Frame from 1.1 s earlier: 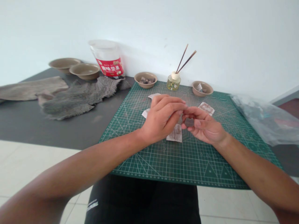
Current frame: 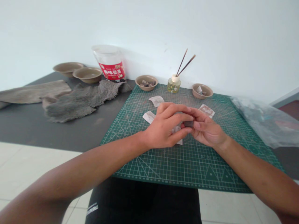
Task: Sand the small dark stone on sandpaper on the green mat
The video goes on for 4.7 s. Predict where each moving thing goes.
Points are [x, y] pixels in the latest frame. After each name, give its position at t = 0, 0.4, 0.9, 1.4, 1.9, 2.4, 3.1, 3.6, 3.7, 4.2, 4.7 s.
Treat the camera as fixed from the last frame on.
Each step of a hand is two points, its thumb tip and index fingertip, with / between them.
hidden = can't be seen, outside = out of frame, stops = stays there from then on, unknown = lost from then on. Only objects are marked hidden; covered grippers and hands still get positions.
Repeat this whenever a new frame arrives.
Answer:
small dark stone: [188, 124] [190, 121] [186, 122] [187, 120] [188, 119] [188, 117] [178, 129] [175, 131] [174, 131] [171, 132] [174, 134]
left hand: [190, 129]/[192, 122] [189, 127]/[188, 128] [183, 121]/[182, 120] [185, 120]/[182, 118] [185, 117]/[180, 120] [186, 120]/[182, 118] [170, 132]/[174, 127] [168, 139]/[169, 129] stops
right hand: [194, 124]/[186, 110] [193, 123]/[188, 113] [188, 126]/[187, 112] [184, 125]/[183, 117] [184, 126]/[183, 116] [192, 119]/[187, 112] [179, 133]/[177, 129] [174, 135]/[174, 130] [176, 135]/[173, 131] [175, 136]/[173, 138] [176, 138]/[175, 140]

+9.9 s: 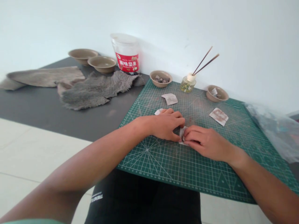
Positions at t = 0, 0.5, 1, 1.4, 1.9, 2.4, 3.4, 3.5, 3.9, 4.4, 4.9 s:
small dark stone: [184, 138] [186, 128] [189, 138] [188, 136] [185, 139] [184, 128] [187, 141] [182, 135] [183, 129] [190, 131] [184, 137]
right hand: [188, 140]/[187, 142] [189, 135]/[189, 137] [189, 140]/[190, 142] [190, 141]/[191, 144] [188, 140]/[188, 142] [188, 135]/[188, 137] [188, 142]/[189, 144] [188, 138]/[188, 140] [188, 135]/[190, 138] [190, 135]/[192, 136] [189, 138]/[191, 140]

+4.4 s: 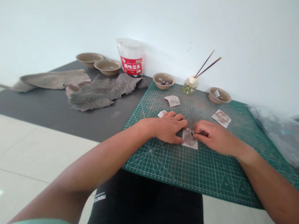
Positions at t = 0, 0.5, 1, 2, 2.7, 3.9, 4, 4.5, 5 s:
small dark stone: [193, 133] [187, 139] [193, 130] [192, 130] [192, 132] [191, 141] [188, 137] [194, 135] [189, 135]

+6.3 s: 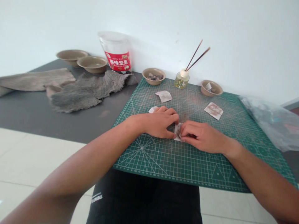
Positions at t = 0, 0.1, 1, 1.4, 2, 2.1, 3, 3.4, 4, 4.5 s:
small dark stone: [180, 135] [182, 126] [180, 131] [183, 126] [180, 127] [184, 124] [182, 124] [185, 125] [185, 126] [180, 138]
right hand: [184, 136]/[186, 137] [185, 132]/[186, 134] [185, 131]/[186, 133] [185, 128]/[186, 131] [184, 129]/[185, 131] [185, 129]/[187, 131] [185, 130]/[186, 131] [186, 130]/[188, 131] [185, 133]/[187, 134] [185, 137]/[186, 138]

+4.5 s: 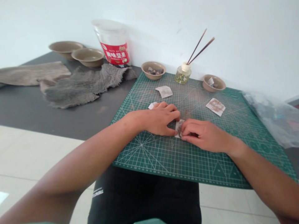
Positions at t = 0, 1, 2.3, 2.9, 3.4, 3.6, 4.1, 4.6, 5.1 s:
small dark stone: [181, 134] [182, 135] [188, 125] [180, 123] [187, 123] [181, 124] [187, 126] [181, 126] [186, 125]
right hand: [186, 133]/[187, 135] [185, 135]/[187, 136] [188, 129]/[191, 130] stops

